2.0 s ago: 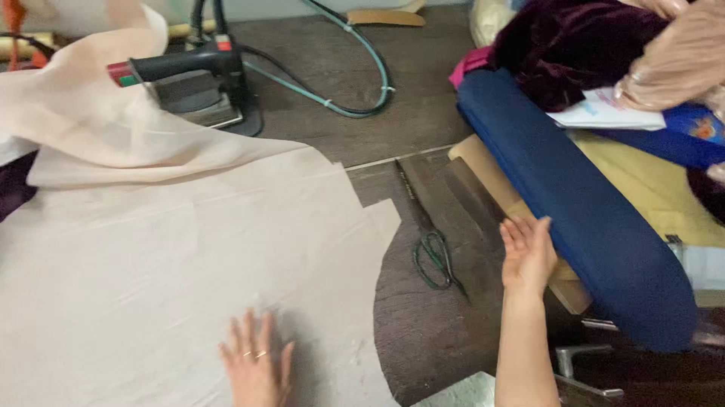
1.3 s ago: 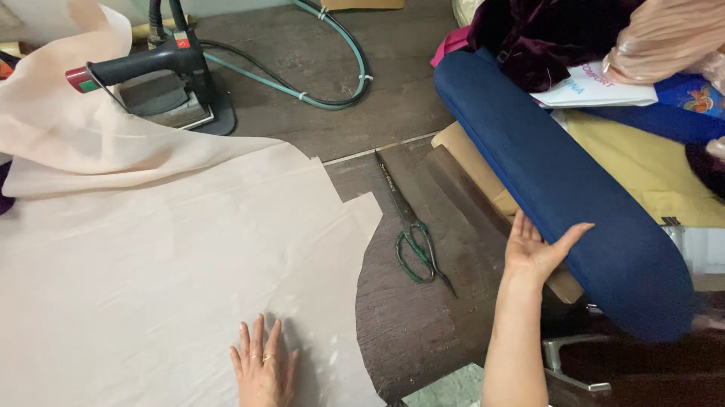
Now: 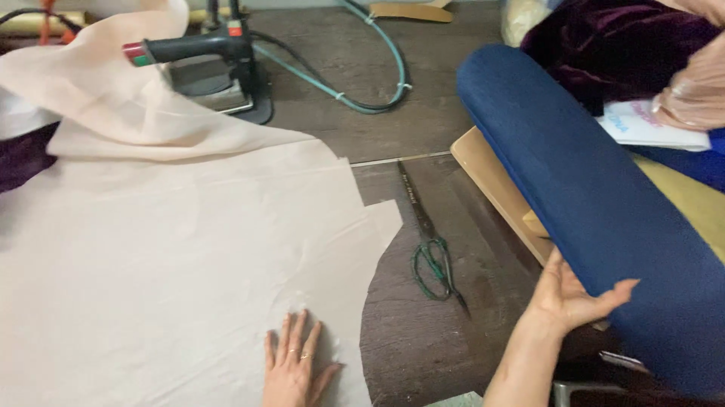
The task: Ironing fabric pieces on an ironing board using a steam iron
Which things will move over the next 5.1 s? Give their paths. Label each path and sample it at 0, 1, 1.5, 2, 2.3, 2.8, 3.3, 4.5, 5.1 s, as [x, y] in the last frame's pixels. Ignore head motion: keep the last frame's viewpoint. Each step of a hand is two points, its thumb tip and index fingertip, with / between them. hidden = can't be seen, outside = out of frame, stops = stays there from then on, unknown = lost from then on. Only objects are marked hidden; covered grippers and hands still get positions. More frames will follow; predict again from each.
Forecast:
blue padded sleeve ironing board: [600, 215] [394, 225] [232, 275] [143, 284] stops
sheer pale peach fabric piece: [187, 249] outside outside outside outside [30, 317] [166, 290] [198, 284] [179, 277]
left hand: [341, 367]/[318, 323] outside unknown
right hand: [641, 286]/[629, 252] [457, 274]/[459, 237] [263, 309]/[285, 273] [238, 329]/[198, 350] outside [170, 174]/[174, 162] [375, 279]/[380, 272] [395, 271]/[396, 248] [220, 79]/[213, 55]

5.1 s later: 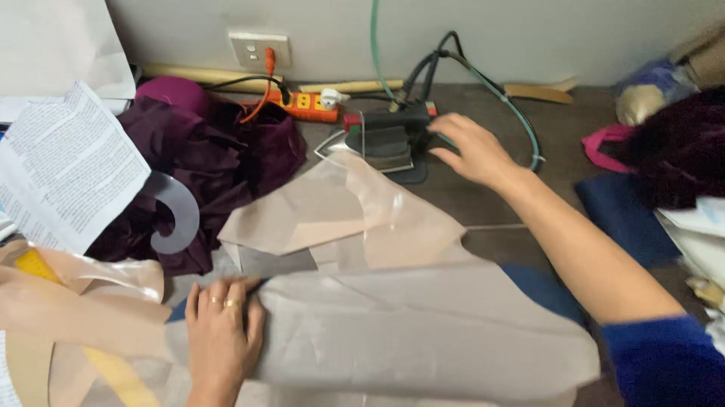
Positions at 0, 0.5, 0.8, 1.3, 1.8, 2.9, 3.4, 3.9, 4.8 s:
steam iron with black handle: [383, 140] [376, 145] [427, 137] [543, 278] [546, 343] [552, 333] [486, 335] [626, 347] [438, 321]
left hand: [255, 304]/[257, 281] [251, 311]/[255, 287] [253, 305]/[256, 281] [290, 323]/[295, 294] [346, 324]/[343, 281] [316, 337]/[307, 292] [261, 339]/[250, 297] [235, 347]/[226, 302] outside/[308, 393]
right hand: [433, 151]/[429, 131] [363, 144]/[382, 135] [422, 122]/[446, 120] [554, 258]/[556, 248] [548, 356]/[573, 325] [576, 334]/[583, 318] [486, 329]/[510, 315] [645, 326]/[662, 335] [442, 307]/[483, 307]

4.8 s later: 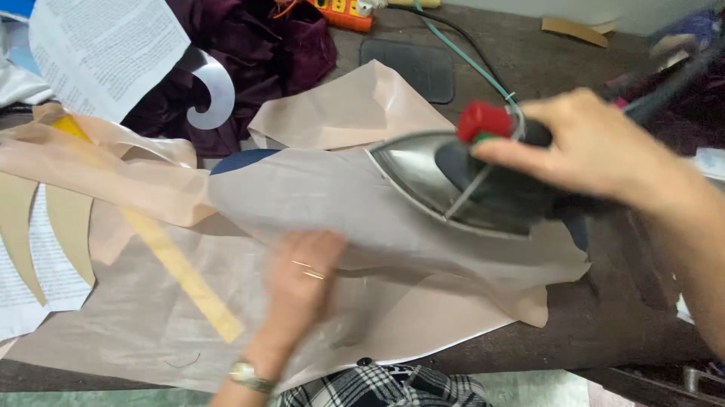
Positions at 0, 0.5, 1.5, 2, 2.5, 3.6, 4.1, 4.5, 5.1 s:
sheer pale peach fabric piece: [385, 220] [385, 220] [385, 220] [385, 220] [384, 215] [396, 222] [396, 222] [396, 222] [399, 212]
steam iron with black handle: [470, 179] [438, 152] [261, 154] [432, 64] [574, 145] [417, 170] [421, 193] [605, 229] [588, 167]
left hand: [328, 254]/[342, 238] [556, 280]/[555, 224] [545, 292]/[553, 275] [563, 277]/[560, 228] [301, 221]/[274, 182] [278, 198]/[265, 167] [277, 202]/[263, 167] [270, 198]/[260, 164] [425, 259]/[421, 206]
right hand: [480, 154]/[514, 165] [431, 126]/[452, 121] [184, 130]/[253, 121] [395, 13]/[453, 31] [588, 96]/[621, 127] [396, 143]/[435, 147] [411, 196]/[445, 181] [628, 213]/[630, 204] [610, 124]/[654, 162]

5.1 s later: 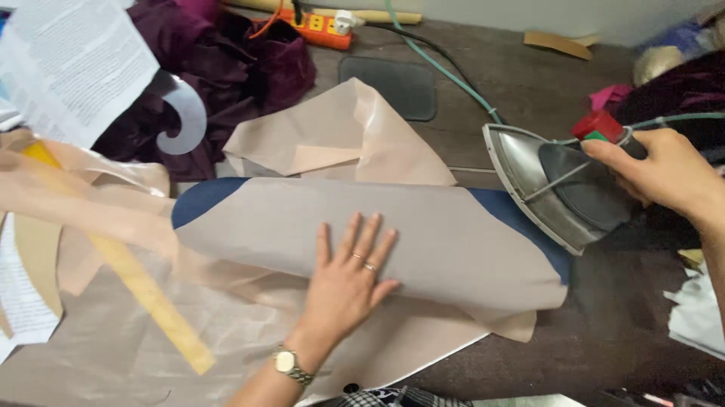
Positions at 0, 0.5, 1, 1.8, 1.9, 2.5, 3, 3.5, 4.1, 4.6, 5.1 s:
sheer pale peach fabric piece: [374, 235] [395, 229] [371, 230] [400, 237] [401, 239] [393, 237] stops
steam iron with black handle: [566, 187] [580, 195] [564, 202] [548, 214] [546, 217] [525, 225] [432, 236] [363, 227] [280, 238] [289, 165] [441, 196]
left hand: [400, 285]/[395, 230] [414, 284]/[417, 242] [432, 287]/[442, 243] [321, 292]/[296, 249] [301, 294]/[291, 273] [275, 311]/[261, 308] [337, 315]/[348, 299] [519, 295]/[523, 253] [533, 306]/[532, 276] [544, 339]/[556, 297] [331, 214]/[306, 171]
right hand: [587, 143]/[632, 182] [607, 145]/[653, 189] [597, 149]/[644, 191] [573, 171]/[621, 210] [572, 177]/[603, 205] [548, 190]/[569, 212] [432, 223]/[478, 217] [357, 230]/[419, 201] [217, 255]/[282, 220] [250, 157]/[325, 141] [426, 175]/[467, 180]

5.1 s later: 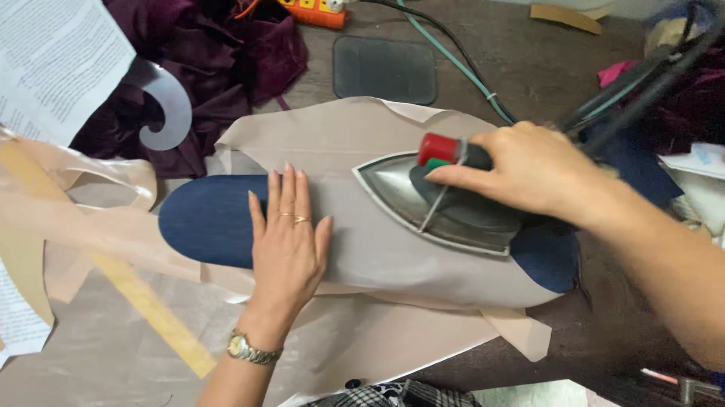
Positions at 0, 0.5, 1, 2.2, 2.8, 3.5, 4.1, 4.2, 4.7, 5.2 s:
steam iron with black handle: [447, 201] [538, 216] [560, 132] [393, 58] [393, 58] [393, 58] [393, 58] [393, 58] [382, 58] [389, 59]
left hand: [328, 219]/[301, 174] [334, 222]/[311, 177] [337, 225]/[314, 178] [302, 221]/[270, 192] [323, 314]/[298, 317] [285, 257]/[284, 248] [281, 210]/[268, 174] [283, 211]/[271, 176] [525, 274]/[537, 252] [521, 263]/[536, 237]
right hand: [430, 178]/[475, 180] [532, 172]/[561, 202] [555, 92]/[599, 121] [539, 234]/[541, 230] [516, 344]/[527, 350] [581, 240]/[568, 228] [503, 133]/[511, 104] [496, 114]/[503, 83] [379, 44]/[384, 15] [359, 37]/[380, 43]

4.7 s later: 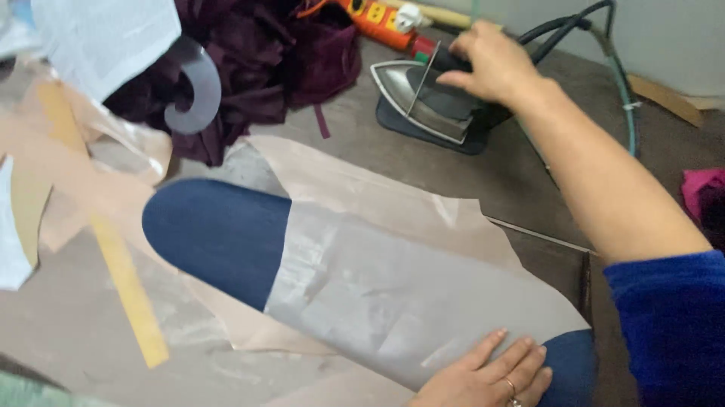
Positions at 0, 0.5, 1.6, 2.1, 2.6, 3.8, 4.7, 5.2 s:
sheer pale peach fabric piece: [408, 300] [408, 300] [408, 300] [408, 300] [408, 300] [408, 300] [408, 300] [402, 313]
steam iron with black handle: [439, 96] [446, 99] [454, 354] [442, 360] [371, 350] [460, 124] [449, 166] [449, 166]
left hand: [520, 393]/[543, 372] [520, 373]/[548, 349] outside/[600, 377] outside/[584, 332] outside/[570, 328] [574, 354]/[578, 326] [290, 304]/[257, 278] [310, 284]/[292, 277]
right hand: [441, 81]/[456, 51] [422, 68]/[443, 78] [451, 364]/[471, 310] [433, 375]/[470, 320] [369, 346]/[404, 295] [441, 80]/[470, 89] [605, 310]/[599, 315] [494, 360]/[519, 355]

